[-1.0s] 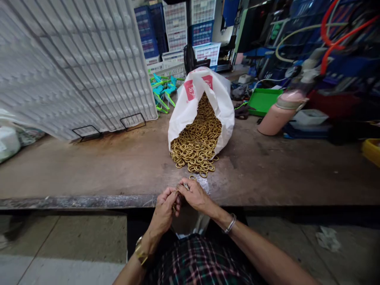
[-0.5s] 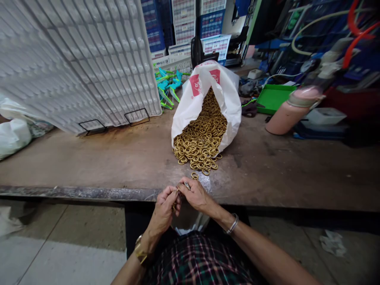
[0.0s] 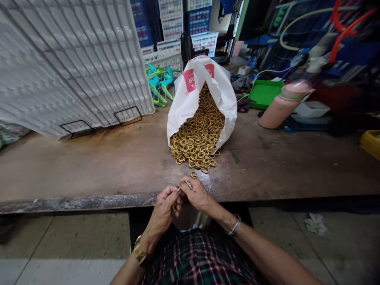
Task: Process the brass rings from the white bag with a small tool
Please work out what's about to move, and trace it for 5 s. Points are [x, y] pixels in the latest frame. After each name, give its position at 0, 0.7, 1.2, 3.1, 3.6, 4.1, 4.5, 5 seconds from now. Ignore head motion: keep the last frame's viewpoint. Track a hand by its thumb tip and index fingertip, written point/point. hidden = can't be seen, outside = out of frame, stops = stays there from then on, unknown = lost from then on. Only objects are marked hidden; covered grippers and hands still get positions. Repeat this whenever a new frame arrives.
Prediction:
small knife with pale handle: [189, 184] [183, 190] [182, 191] hidden hidden [187, 172] stops
right hand: [181, 182]/[180, 190] [186, 193]/[180, 190] [186, 194]/[180, 189] unknown

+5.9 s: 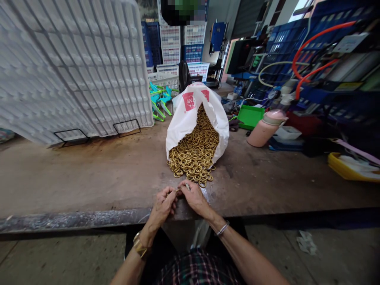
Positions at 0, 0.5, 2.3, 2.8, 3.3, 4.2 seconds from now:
small knife with pale handle: [187, 187] [176, 194] [180, 185] stops
handful of brass rings: hidden hidden hidden hidden [173, 194] [171, 203]
right hand: [182, 186]/[178, 189] [180, 196]/[176, 194] [174, 190]/[169, 187] [174, 187]/[170, 184] [174, 183]/[173, 187] [175, 187]/[176, 188]

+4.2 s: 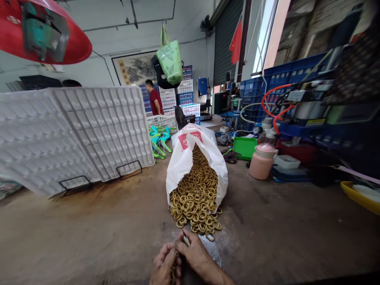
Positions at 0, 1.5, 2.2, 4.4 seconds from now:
handful of brass rings: [173, 271] [174, 279] [173, 281] hidden
left hand: [176, 245]/[178, 252] [178, 250]/[179, 253] [177, 251]/[177, 257] outside
right hand: [178, 243]/[179, 245] [182, 241]/[182, 248] [184, 242]/[181, 248] [184, 234]/[182, 237]

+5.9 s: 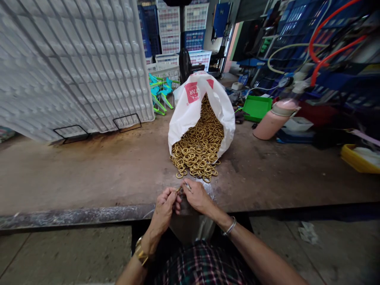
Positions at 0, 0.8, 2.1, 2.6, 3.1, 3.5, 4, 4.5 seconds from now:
small knife with pale handle: [188, 187] [181, 194] [191, 182] [187, 185] [187, 184] [188, 184] [181, 193] [182, 176]
brass ring: hidden hidden [177, 183] [179, 189] [178, 190] [179, 192] [177, 190] hidden
left hand: [177, 190]/[179, 195] [177, 191]/[178, 196] [176, 186]/[176, 185] [178, 189]/[178, 194] [177, 190]/[179, 196] [178, 191]/[180, 198] [177, 190]/[178, 198] [170, 191]/[172, 196]
right hand: [184, 187]/[181, 191] [185, 195]/[181, 194] [180, 180]/[181, 184] [179, 183]/[178, 184] [178, 184]/[178, 190] [180, 184]/[180, 192] [184, 196]/[179, 194] [183, 178]/[182, 173]

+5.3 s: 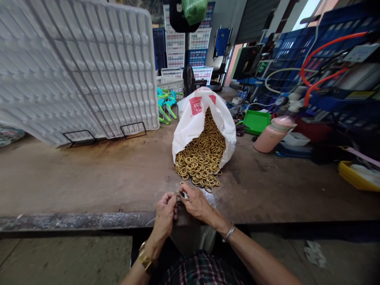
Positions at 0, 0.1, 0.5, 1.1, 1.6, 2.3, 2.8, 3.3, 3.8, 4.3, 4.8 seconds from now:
small knife with pale handle: [185, 196] [186, 196] [187, 193] [187, 192] [189, 192] [186, 189] [181, 184] [185, 191] [186, 193] [187, 196] [189, 196]
brass ring: hidden hidden [182, 185] [182, 185] [182, 185] [182, 185] [180, 189] [177, 193] [177, 198] stops
handful of brass rings: hidden hidden hidden hidden hidden [174, 218] [167, 213] hidden hidden hidden hidden
left hand: [177, 194]/[175, 199] [175, 193]/[173, 197] [177, 195]/[176, 199] [178, 198]/[178, 203] [177, 198]/[178, 204] [177, 201]/[178, 208] [171, 198]/[169, 200] [176, 194]/[176, 199] [177, 198]/[178, 203] [178, 200]/[178, 206] [179, 201]/[178, 206]
right hand: [184, 197]/[180, 193] [183, 197]/[180, 194] [180, 193]/[180, 197] [179, 192]/[180, 199] [183, 193]/[180, 196] [190, 192]/[187, 188] [186, 189]/[183, 182] [180, 192]/[179, 194] [179, 194]/[179, 198] [180, 195]/[179, 200] [183, 195]/[180, 198]

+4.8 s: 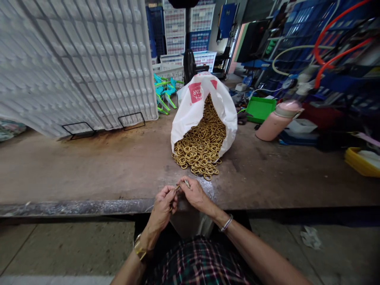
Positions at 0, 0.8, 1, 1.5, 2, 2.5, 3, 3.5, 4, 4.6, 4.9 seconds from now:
small knife with pale handle: [187, 184] [180, 183] [182, 174] [181, 167] [184, 174] [189, 179] [185, 183] [185, 182] [181, 190] [179, 192] [179, 193]
brass ring: hidden hidden hidden hidden [182, 177] [180, 191] [176, 188] stops
right hand: [181, 183]/[178, 186] [186, 187]/[182, 184] [187, 176]/[184, 171] [185, 168]/[184, 161] [185, 176]/[183, 173] [180, 185]/[181, 187] [177, 185]/[179, 191] [178, 183]/[179, 190] [184, 192]/[179, 190] stops

